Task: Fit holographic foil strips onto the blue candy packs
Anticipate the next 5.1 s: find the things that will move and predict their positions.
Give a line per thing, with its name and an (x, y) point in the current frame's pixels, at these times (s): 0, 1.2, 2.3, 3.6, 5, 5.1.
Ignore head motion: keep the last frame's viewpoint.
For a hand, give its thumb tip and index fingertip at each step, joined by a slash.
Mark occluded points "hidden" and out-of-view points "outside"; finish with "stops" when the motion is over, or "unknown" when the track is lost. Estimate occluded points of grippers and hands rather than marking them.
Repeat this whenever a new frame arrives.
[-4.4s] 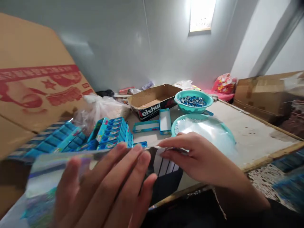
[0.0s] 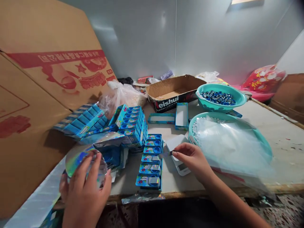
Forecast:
holographic foil strip: (169, 152) (169, 149) (159, 166) (155, 144) (153, 151) (153, 151)
left hand: (108, 169)/(98, 153) (143, 161)/(143, 151) (159, 168)/(163, 162) (147, 143)/(145, 145) (127, 152)/(121, 162) (114, 154)/(108, 165)
right hand: (172, 152)/(175, 152) (184, 158)/(175, 148) (173, 168)/(159, 161) (163, 147)/(162, 138) (160, 157)/(161, 165) (159, 159)/(161, 167)

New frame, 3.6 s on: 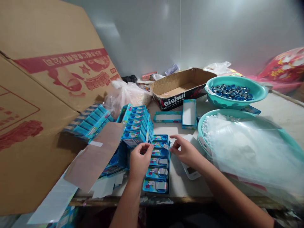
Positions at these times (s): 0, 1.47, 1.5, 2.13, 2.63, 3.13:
holographic foil strip: (161, 146) (157, 156) stops
left hand: (153, 145)/(151, 147) (132, 156)/(127, 167) (119, 159)/(114, 170) (89, 150)/(88, 153) (98, 155)/(84, 158) (87, 155)/(60, 158)
right hand: (170, 149)/(168, 139) (167, 160)/(168, 167) (167, 163)/(169, 170) (167, 174)/(170, 180) (167, 173)/(170, 180) (170, 181)/(180, 183)

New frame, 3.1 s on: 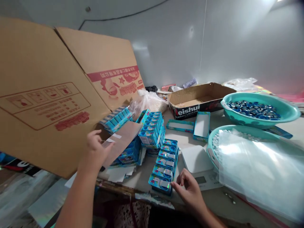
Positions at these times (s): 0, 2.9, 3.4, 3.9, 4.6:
holographic foil strip: hidden hidden (99, 143) (98, 146) (170, 136)
left hand: (113, 142)/(99, 140) (110, 141)/(108, 147) (100, 138)/(99, 147) (89, 143)/(97, 142) (172, 136)/(169, 130)

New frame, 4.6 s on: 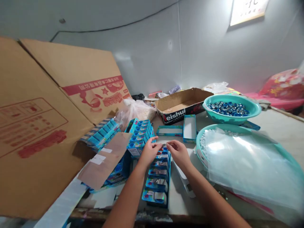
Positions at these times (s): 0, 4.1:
left hand: (162, 144)/(159, 138) outside/(158, 215)

